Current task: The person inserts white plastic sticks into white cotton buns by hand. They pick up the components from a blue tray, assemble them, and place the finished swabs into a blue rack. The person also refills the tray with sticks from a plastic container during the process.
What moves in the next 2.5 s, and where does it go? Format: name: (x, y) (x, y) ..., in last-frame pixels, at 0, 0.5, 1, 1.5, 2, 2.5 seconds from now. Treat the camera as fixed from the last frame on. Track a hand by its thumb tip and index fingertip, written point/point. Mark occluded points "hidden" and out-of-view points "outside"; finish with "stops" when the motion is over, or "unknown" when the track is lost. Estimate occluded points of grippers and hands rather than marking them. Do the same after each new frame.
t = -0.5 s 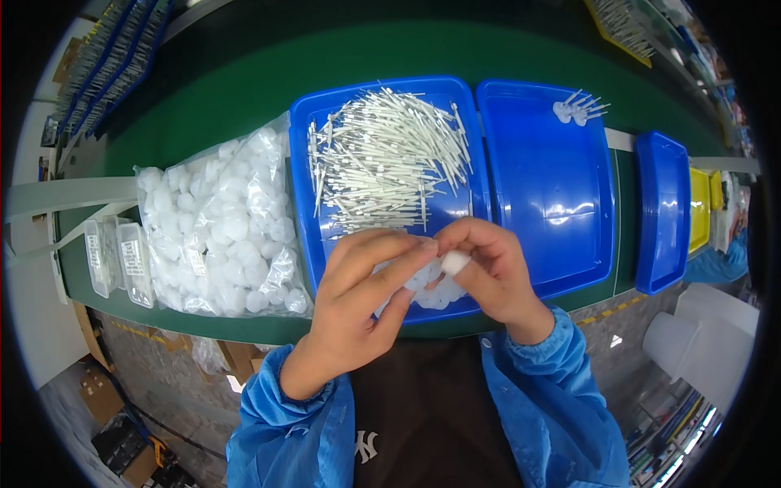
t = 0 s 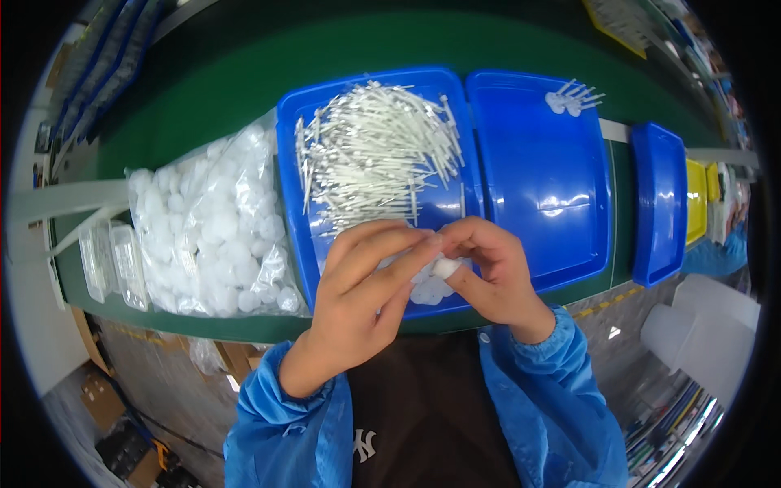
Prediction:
white plastic disc with inserted sticks: (430, 262) (529, 189) (533, 156) (548, 94) (555, 92) (555, 92)
thin white plastic stick: hidden (466, 211) (466, 211) (466, 211) (465, 206) (436, 213)
left hand: (405, 280)/(436, 240) (400, 283)/(421, 249) (385, 282)/(401, 251) (394, 292)/(417, 277) (429, 258)/(437, 231) (420, 218)/(418, 201)
right hand: (438, 274)/(432, 245) (541, 226)/(541, 204) (521, 172)/(529, 165) (517, 134)/(529, 103) (486, 231)/(477, 218) (471, 234)/(467, 227)

